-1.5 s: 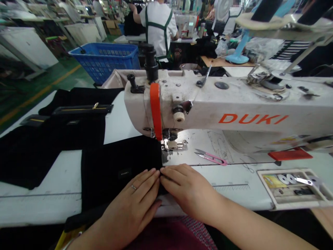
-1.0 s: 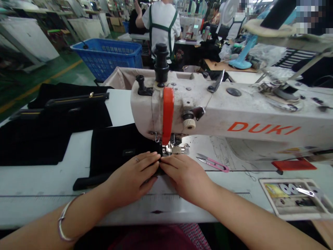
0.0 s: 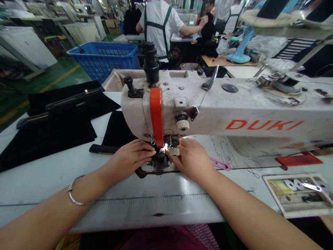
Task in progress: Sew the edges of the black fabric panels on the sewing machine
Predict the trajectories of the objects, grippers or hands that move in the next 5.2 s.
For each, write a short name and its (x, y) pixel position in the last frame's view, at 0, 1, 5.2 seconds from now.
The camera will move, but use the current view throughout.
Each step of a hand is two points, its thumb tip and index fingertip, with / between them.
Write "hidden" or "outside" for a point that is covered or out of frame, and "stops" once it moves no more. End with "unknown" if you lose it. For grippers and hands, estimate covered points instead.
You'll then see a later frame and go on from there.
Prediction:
black fabric panel with zipper: (70, 109) (70, 109) (28, 107)
left hand: (150, 157)/(157, 153) (157, 152)/(161, 153) (67, 112)/(64, 103)
right hand: (171, 152)/(176, 155) (168, 157)/(164, 159) unknown

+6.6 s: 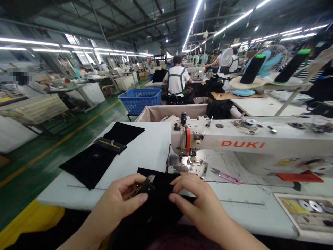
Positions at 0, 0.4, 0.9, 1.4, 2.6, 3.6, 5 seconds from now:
black fabric panel with zipper: (155, 200) (157, 205) (157, 204) (157, 204) (154, 175) (157, 170) (155, 173)
left hand: (150, 194)/(151, 186) (146, 196)/(150, 190) (148, 200)/(147, 201) (149, 200)/(149, 199) (179, 153)/(178, 150) (177, 164)/(181, 161) (178, 167)/(182, 165)
right hand: (172, 197)/(175, 199) (174, 202)/(176, 205) (167, 206)/(169, 208) (166, 204)/(166, 200) (180, 170)/(176, 172) (184, 171)/(180, 171) (184, 175)/(181, 178)

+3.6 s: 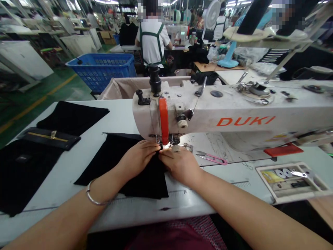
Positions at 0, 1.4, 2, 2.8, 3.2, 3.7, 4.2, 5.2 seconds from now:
left hand: (156, 152)/(161, 148) (156, 156)/(162, 152) (145, 187)/(155, 169) (143, 187)/(151, 175) (132, 175)/(136, 169) (133, 176)/(139, 168) (139, 186)/(153, 178) (154, 189)/(168, 176)
right hand: (164, 159)/(160, 160) (165, 164)/(162, 167) (182, 154)/(182, 153) (169, 194)/(163, 191) (169, 198)/(162, 196) (159, 203)/(158, 204) (165, 203)/(164, 204) (168, 200)/(168, 207)

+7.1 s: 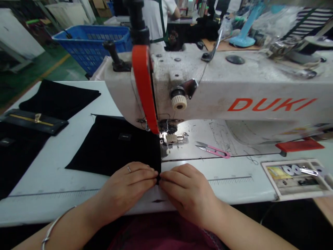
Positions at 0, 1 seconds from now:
black fabric panel with zipper: (118, 147) (113, 121)
left hand: (146, 184)/(158, 183) (150, 145)/(156, 146)
right hand: (167, 188)/(158, 189) (164, 157)/(160, 148)

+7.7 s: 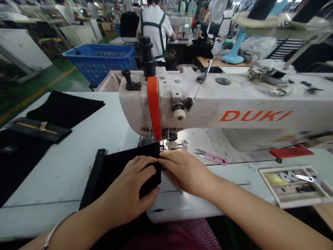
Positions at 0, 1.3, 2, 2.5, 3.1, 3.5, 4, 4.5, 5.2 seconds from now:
black fabric panel with zipper: (122, 184) (126, 205) (129, 205) (128, 210) (131, 210) (124, 218) (126, 200) (127, 183) (127, 172)
left hand: (154, 185)/(158, 176) outside outside outside (140, 223)/(162, 209) (163, 176)/(163, 182) (157, 198)/(168, 185) (161, 182)/(167, 171) (149, 218)/(159, 215)
right hand: (172, 171)/(160, 165) outside outside outside outside outside outside unknown

